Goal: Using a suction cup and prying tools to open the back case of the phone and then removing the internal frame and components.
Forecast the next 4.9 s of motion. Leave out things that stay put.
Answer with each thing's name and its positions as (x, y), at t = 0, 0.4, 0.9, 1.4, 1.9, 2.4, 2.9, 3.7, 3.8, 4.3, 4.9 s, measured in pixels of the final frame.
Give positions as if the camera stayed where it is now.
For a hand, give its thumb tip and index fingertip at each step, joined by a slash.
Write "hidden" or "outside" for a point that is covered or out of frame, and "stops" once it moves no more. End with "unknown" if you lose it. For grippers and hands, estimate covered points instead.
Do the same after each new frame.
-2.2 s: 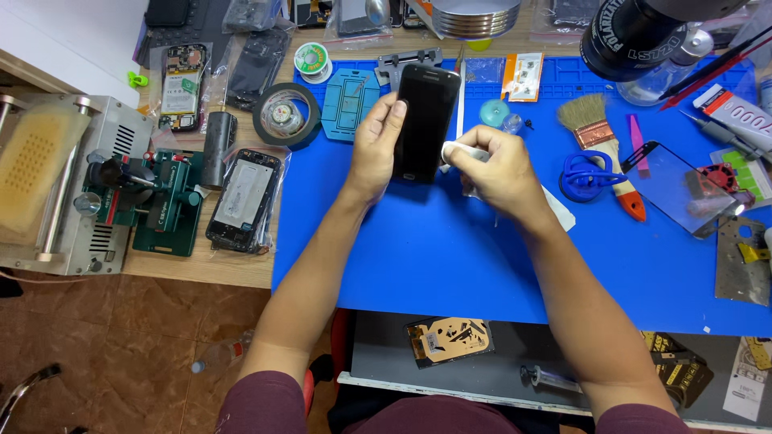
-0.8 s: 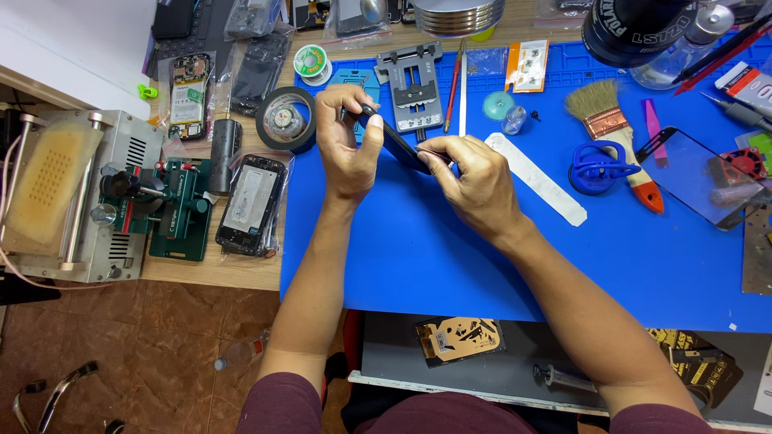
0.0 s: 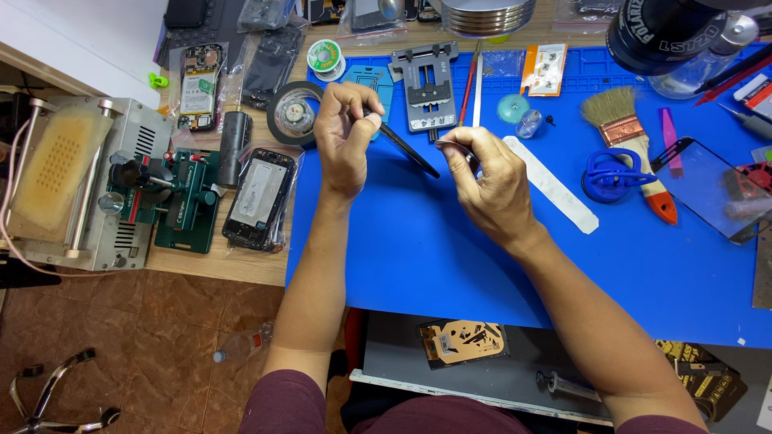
black smartphone: (404, 147) (397, 143) (390, 141) (404, 149) (413, 156) (450, 163) (446, 165) (447, 166) (438, 162) (423, 144) (395, 139)
thin flat metal pry tool: (456, 147) (431, 147) (421, 147) (430, 152) (446, 160) (481, 170) (478, 176) (474, 183) (473, 183) (467, 179) (453, 171)
left hand: (378, 119)/(359, 128) (380, 118)/(365, 132) (362, 126)/(386, 145) (383, 141)/(405, 154) (393, 138)/(413, 149) (439, 146)/(456, 153) (430, 153)/(456, 156) (432, 155)/(456, 156) (453, 151)/(451, 154) (437, 137)/(430, 138) (362, 111)/(351, 113)
right hand: (446, 148)/(443, 146) (418, 146)/(418, 150) (405, 140)/(412, 157) (426, 149)/(427, 165) (443, 155)/(448, 169) (470, 171)/(475, 180) (468, 177)/(473, 183) (464, 187)/(471, 192) (455, 189)/(472, 186) (462, 184)/(464, 186) (446, 174)/(451, 179)

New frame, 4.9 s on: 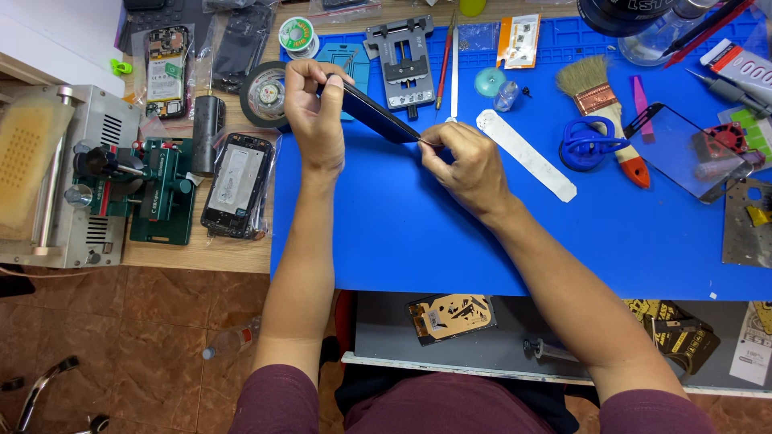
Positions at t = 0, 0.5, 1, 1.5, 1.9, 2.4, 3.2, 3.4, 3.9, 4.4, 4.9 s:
black smartphone: (372, 113) (375, 113) (373, 114) (372, 114) (372, 115) (371, 119) (376, 83) (364, 67) (376, 24) (379, 36) (375, 42)
thin flat metal pry tool: (432, 145) (433, 146) hidden hidden hidden hidden hidden hidden (440, 65) (447, 70) (445, 75)
left hand: (335, 84)/(324, 87) (334, 92)/(323, 89) (333, 93)/(320, 92) (332, 92)/(318, 92) (332, 94)/(319, 93) (331, 95)/(317, 84) (392, 103)/(340, 52) (394, 98)/(327, 37) (417, 60)/(348, 14) (417, 73)/(366, 22) (414, 76)/(367, 27)
right hand: (425, 148)/(430, 153) (426, 150)/(427, 148) (422, 151)/(423, 149) (421, 151)/(421, 149) (425, 152)/(421, 151) (423, 156)/(419, 155) (428, 131)/(428, 131) (422, 116)/(420, 114) (433, 67)/(434, 66) (438, 68)/(438, 67) (434, 74)/(437, 71)

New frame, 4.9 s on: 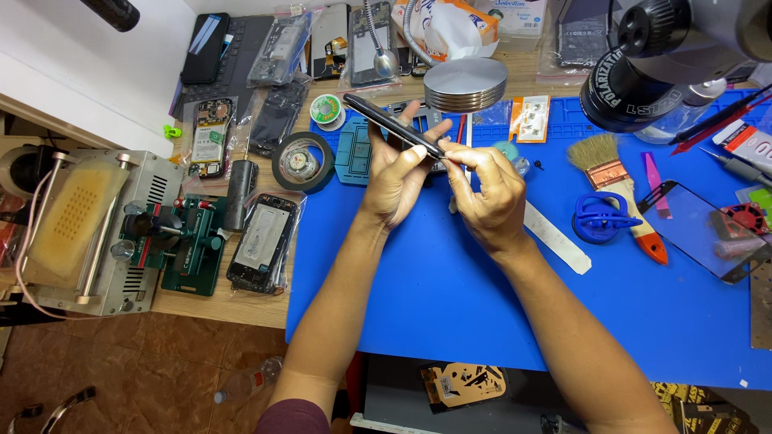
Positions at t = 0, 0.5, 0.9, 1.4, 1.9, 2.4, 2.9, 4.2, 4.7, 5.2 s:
black smartphone: (393, 125) (386, 130) (389, 133) (390, 134) (388, 136) (389, 136) (393, 138) (386, 143) stops
thin flat metal pry tool: (455, 164) (453, 157) (451, 168) (448, 172) (448, 172) (448, 168) (450, 168) (447, 171) stops
left hand: (428, 156)/(387, 111) (407, 150)/(385, 120) (410, 156)/(389, 123) (422, 161)/(386, 123) (426, 164)/(382, 125) (414, 160)/(389, 126) (409, 159)/(405, 126) (413, 155)/(401, 138) (422, 157)/(391, 137) (427, 157)/(377, 142)
right hand: (445, 162)/(447, 161) (452, 160)/(458, 146) (443, 167)/(441, 167) (441, 167)/(443, 171) (443, 166)/(444, 172) (443, 167)/(443, 169) (444, 167)/(445, 168) (440, 170)/(440, 176) (439, 172)/(442, 178) (439, 178)/(435, 182)

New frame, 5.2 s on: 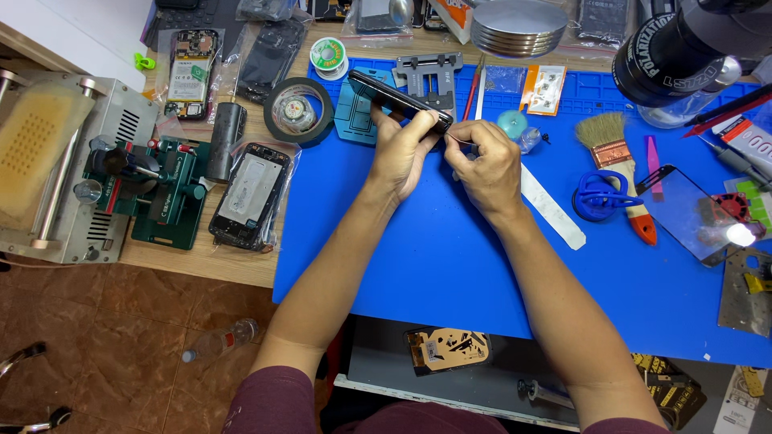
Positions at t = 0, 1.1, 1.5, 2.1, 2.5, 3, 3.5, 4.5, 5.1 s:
black smartphone: (399, 101) (400, 94) (403, 94) (384, 89) (387, 84) (429, 108) (431, 133) (398, 109) (406, 99)
thin flat metal pry tool: (457, 141) (463, 132) (465, 138) (466, 137) (461, 145) (475, 214) stops
left hand: (442, 116)/(385, 97) (431, 117)/(425, 100) (436, 126)/(423, 99) (422, 120)/(404, 96) (434, 135)/(353, 64) (415, 145)/(390, 57) (396, 178)/(380, 75) (392, 90)/(382, 59) (421, 127)/(376, 54)
right hand: (453, 141)/(449, 145) (463, 131)/(456, 132) (460, 134)/(461, 137) (460, 140)/(464, 144) (454, 145)/(446, 130) (499, 139)/(465, 107) (483, 130)/(481, 94) (437, 161)/(426, 138) (449, 151)/(437, 131)

